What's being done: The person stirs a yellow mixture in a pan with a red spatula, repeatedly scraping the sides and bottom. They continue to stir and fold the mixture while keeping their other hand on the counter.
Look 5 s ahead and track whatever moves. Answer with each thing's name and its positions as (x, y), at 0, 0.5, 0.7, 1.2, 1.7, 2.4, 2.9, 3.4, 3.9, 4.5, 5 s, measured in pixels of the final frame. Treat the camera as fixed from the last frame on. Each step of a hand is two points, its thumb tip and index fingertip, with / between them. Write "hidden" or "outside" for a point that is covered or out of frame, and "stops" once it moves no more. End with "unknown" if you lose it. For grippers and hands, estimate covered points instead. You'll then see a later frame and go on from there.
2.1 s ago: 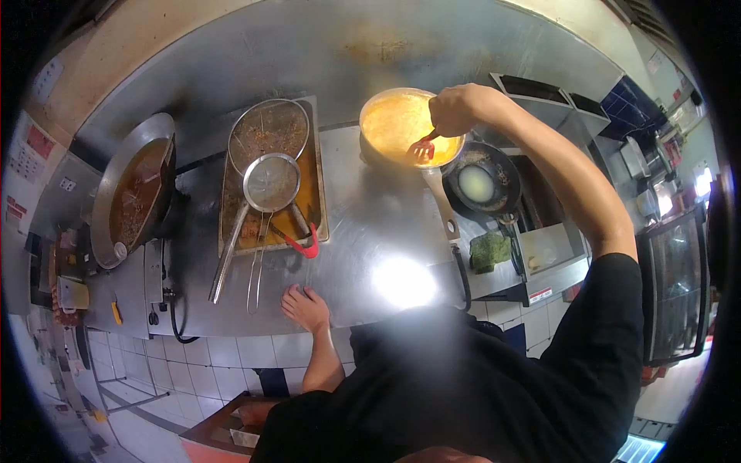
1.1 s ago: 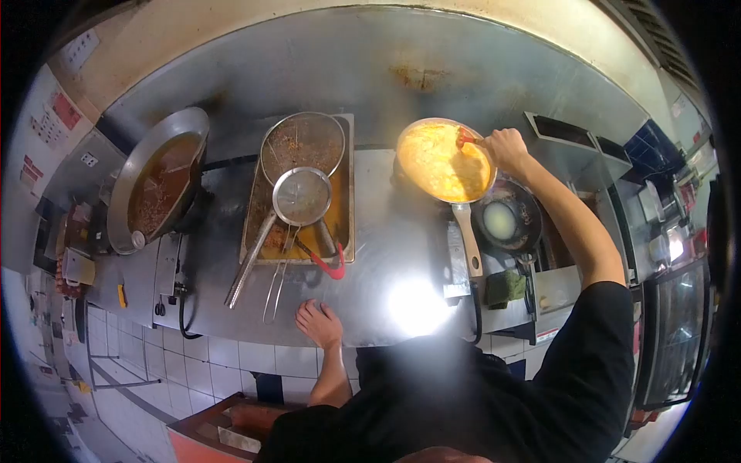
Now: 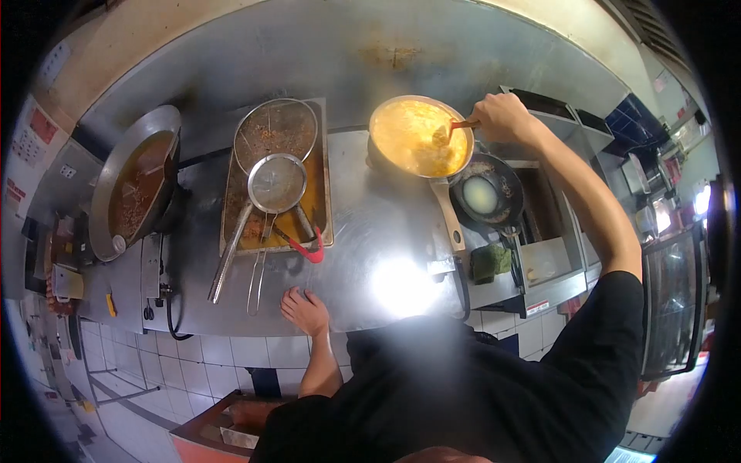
red slotted spatula: (460, 125) (457, 160) (435, 159) (397, 129) (421, 118) (445, 155) (449, 167) (433, 135) (416, 138) (440, 158) (424, 162)
right hand: (481, 121)/(472, 120) (484, 148)/(482, 145) (462, 152)/(453, 150) (402, 129)/(405, 137) (433, 130)/(433, 130) (465, 151)/(458, 151) (476, 167)/(475, 168) (452, 139)/(453, 140) (433, 140)/(432, 140) (480, 157)/(468, 157) (455, 162)/(448, 158)

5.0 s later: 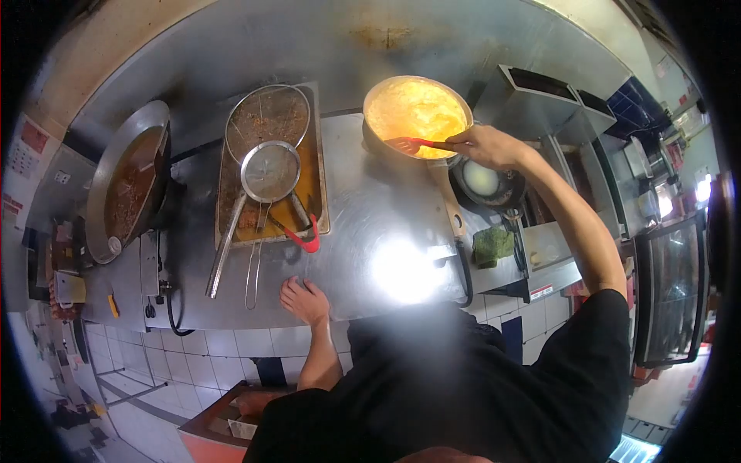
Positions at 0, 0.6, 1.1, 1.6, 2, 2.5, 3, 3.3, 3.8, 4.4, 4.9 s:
red slotted spatula: (421, 144) (401, 106) (429, 123) (443, 138) (440, 142) (460, 134) (443, 92) (415, 90) (405, 114) (460, 125) (459, 119)
right hand: (454, 144)/(446, 139) (413, 116)/(417, 119) (446, 125)/(445, 125) (458, 130)/(462, 131) (459, 127)/(468, 125) (470, 128)/(473, 121) (468, 98)/(453, 90) (451, 89)/(430, 84) (443, 107)/(419, 107) (483, 105)/(486, 102) (473, 111)/(477, 111)

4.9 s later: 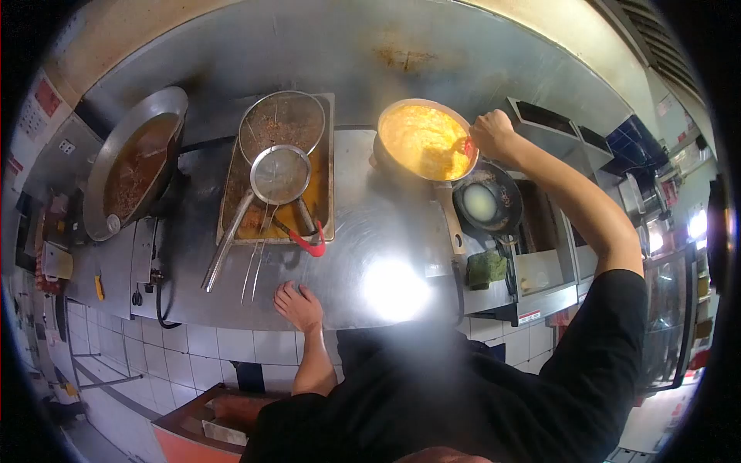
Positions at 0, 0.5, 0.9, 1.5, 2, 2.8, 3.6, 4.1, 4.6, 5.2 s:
red slotted spatula: (468, 145) (456, 158) (460, 166) (444, 124) (436, 159) (415, 155) (440, 142) (454, 151) (422, 158) (420, 114)
right hand: (482, 139)/(485, 139) (476, 150)/(479, 146) (468, 158)/(471, 151) (463, 133)/(464, 133) (455, 157)/(445, 154) (438, 160)/(429, 154) (457, 149)/(456, 151) (484, 150)/(473, 148) (441, 162)/(436, 159) (421, 121)/(422, 125)

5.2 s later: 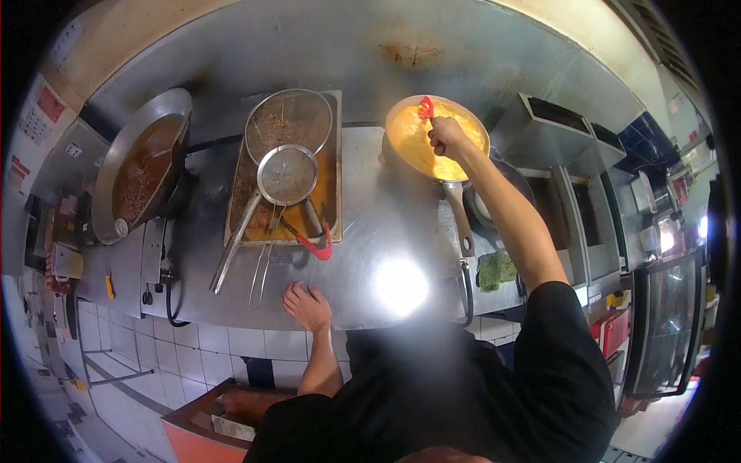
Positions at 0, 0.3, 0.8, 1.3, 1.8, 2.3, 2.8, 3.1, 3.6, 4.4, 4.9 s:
red slotted spatula: (428, 112) (447, 115) (440, 154) (472, 168) (475, 126) (434, 113) (442, 157) (465, 147) (444, 160) (440, 131) (461, 157)
right hand: (430, 119)/(431, 124) (461, 120)/(454, 122) (472, 149)/(473, 155) (490, 169)/(498, 162) (485, 134)/(492, 133) (468, 114)/(443, 107) (475, 150)/(442, 151) (494, 151)/(481, 143) (465, 162)/(461, 156) (457, 139)/(452, 136) (482, 155)/(474, 153)

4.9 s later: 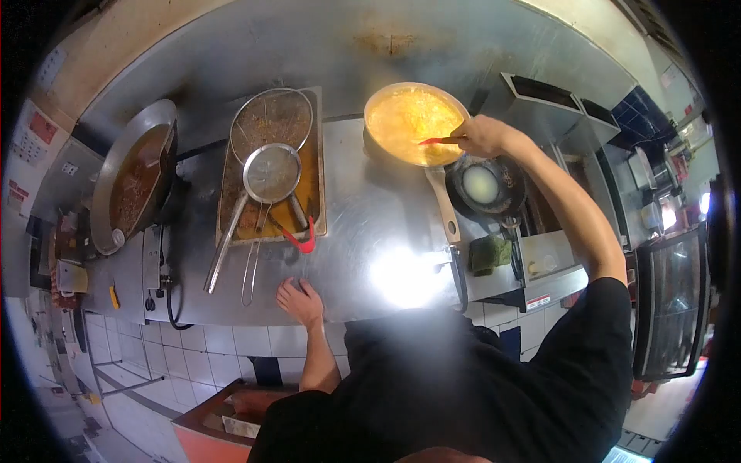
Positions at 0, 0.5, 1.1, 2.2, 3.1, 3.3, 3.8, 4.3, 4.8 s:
red slotted spatula: (439, 140) (447, 157) (421, 123) (459, 149) (438, 96) (420, 98) (435, 105) (447, 148) (393, 125)
left hand: (302, 280)/(291, 278) (426, 272)/(422, 275) (437, 268)/(441, 267) (434, 276)/(433, 273) (400, 275)/(395, 277) (337, 281)/(333, 284) (301, 277)/(294, 280) stops
right hand: (460, 136)/(453, 135) (476, 158)/(477, 159) (437, 132)/(439, 134) (484, 141)/(487, 145) (462, 92)/(449, 92) (449, 92)/(444, 95) (468, 100)/(449, 96) (473, 137)/(469, 136) (406, 125)/(412, 139)

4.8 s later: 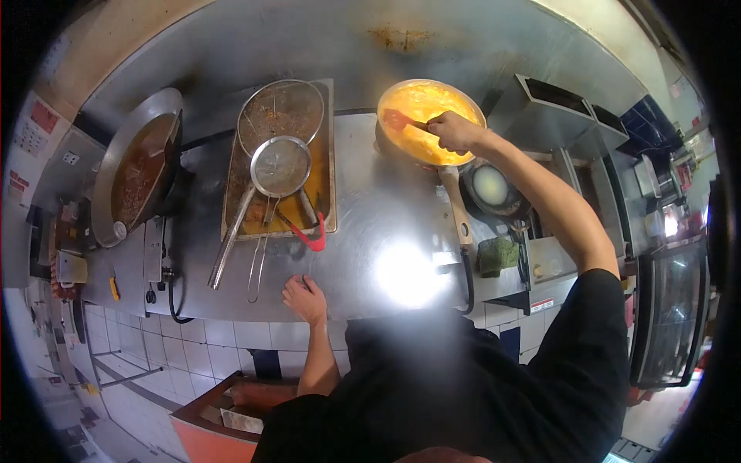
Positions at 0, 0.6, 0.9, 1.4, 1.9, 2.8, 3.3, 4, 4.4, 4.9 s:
red slotted spatula: (409, 123) (441, 118) (456, 141) (451, 161) (419, 118) (457, 143) (468, 152) (460, 98) (418, 100) (470, 108)
right hand: (423, 124)/(428, 138) (454, 126)/(459, 130) (476, 143)/(482, 146) (464, 163)/(469, 154) (437, 141)/(436, 138) (481, 135)/(473, 136) (491, 145)/(495, 141) (481, 104)/(482, 102) (452, 95)/(432, 92) (497, 101)/(485, 102)

